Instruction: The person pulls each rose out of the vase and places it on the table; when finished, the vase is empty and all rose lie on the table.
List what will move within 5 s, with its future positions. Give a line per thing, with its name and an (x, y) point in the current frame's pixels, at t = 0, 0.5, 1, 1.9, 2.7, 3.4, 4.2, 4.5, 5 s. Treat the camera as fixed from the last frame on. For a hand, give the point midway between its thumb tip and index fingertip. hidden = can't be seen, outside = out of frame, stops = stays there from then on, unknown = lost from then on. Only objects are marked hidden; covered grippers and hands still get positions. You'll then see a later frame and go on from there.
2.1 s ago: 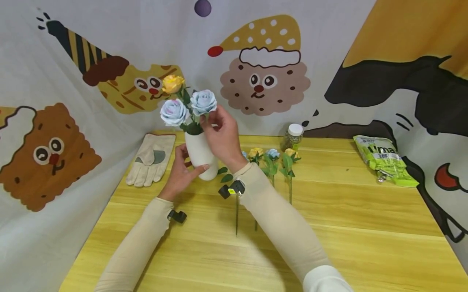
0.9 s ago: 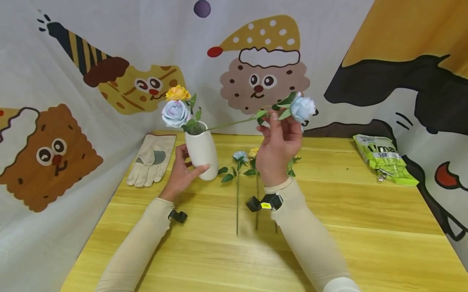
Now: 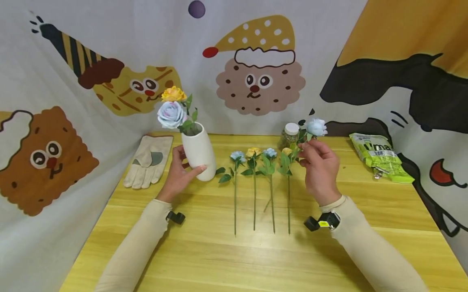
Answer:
light blue rose: (316, 128) (313, 139) (306, 150) (304, 155) stops
right hand: (307, 142) (312, 152) (310, 162) (310, 167) (322, 155) (303, 141) (247, 127) (219, 124) (190, 122)

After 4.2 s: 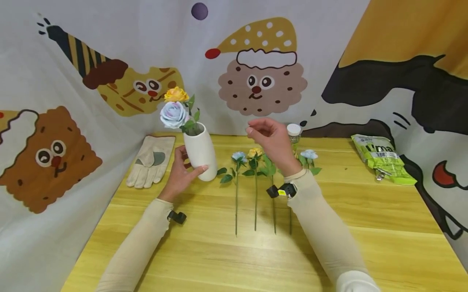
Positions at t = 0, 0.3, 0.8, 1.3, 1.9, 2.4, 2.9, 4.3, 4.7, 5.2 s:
light blue rose with pink tinge: (173, 115) (173, 115) (173, 115) (172, 118) (185, 98) (207, 89) (260, 80) (306, 126) (318, 138) (333, 147)
right hand: (248, 128) (220, 125) (192, 122) (182, 128) (189, 110) (204, 100) (243, 92) (303, 140) (319, 151) (335, 157)

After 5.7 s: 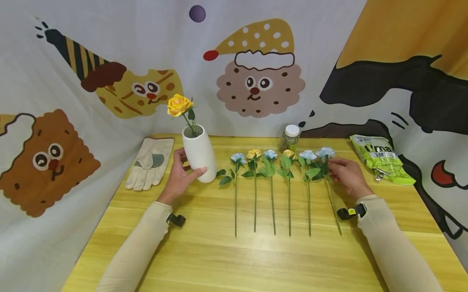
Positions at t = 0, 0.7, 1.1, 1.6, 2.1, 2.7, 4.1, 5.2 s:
yellow rose: (179, 105) (179, 105) (179, 105) (179, 105) (179, 105) (179, 105) (188, 93) (291, 83)
right hand: (330, 162) (333, 161) (335, 154) (316, 142) (280, 134) (208, 129) (189, 107) (263, 92)

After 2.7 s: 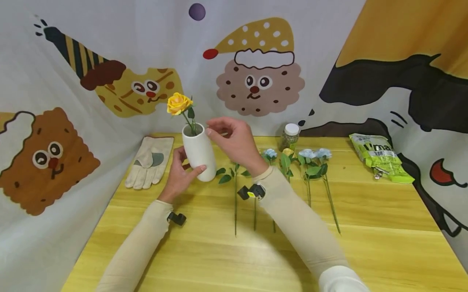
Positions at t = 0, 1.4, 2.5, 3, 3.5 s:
yellow rose: (178, 104) (187, 92) (286, 82) (333, 89) (346, 99)
right hand: (208, 128) (189, 106) (262, 91) (306, 101) (331, 116)

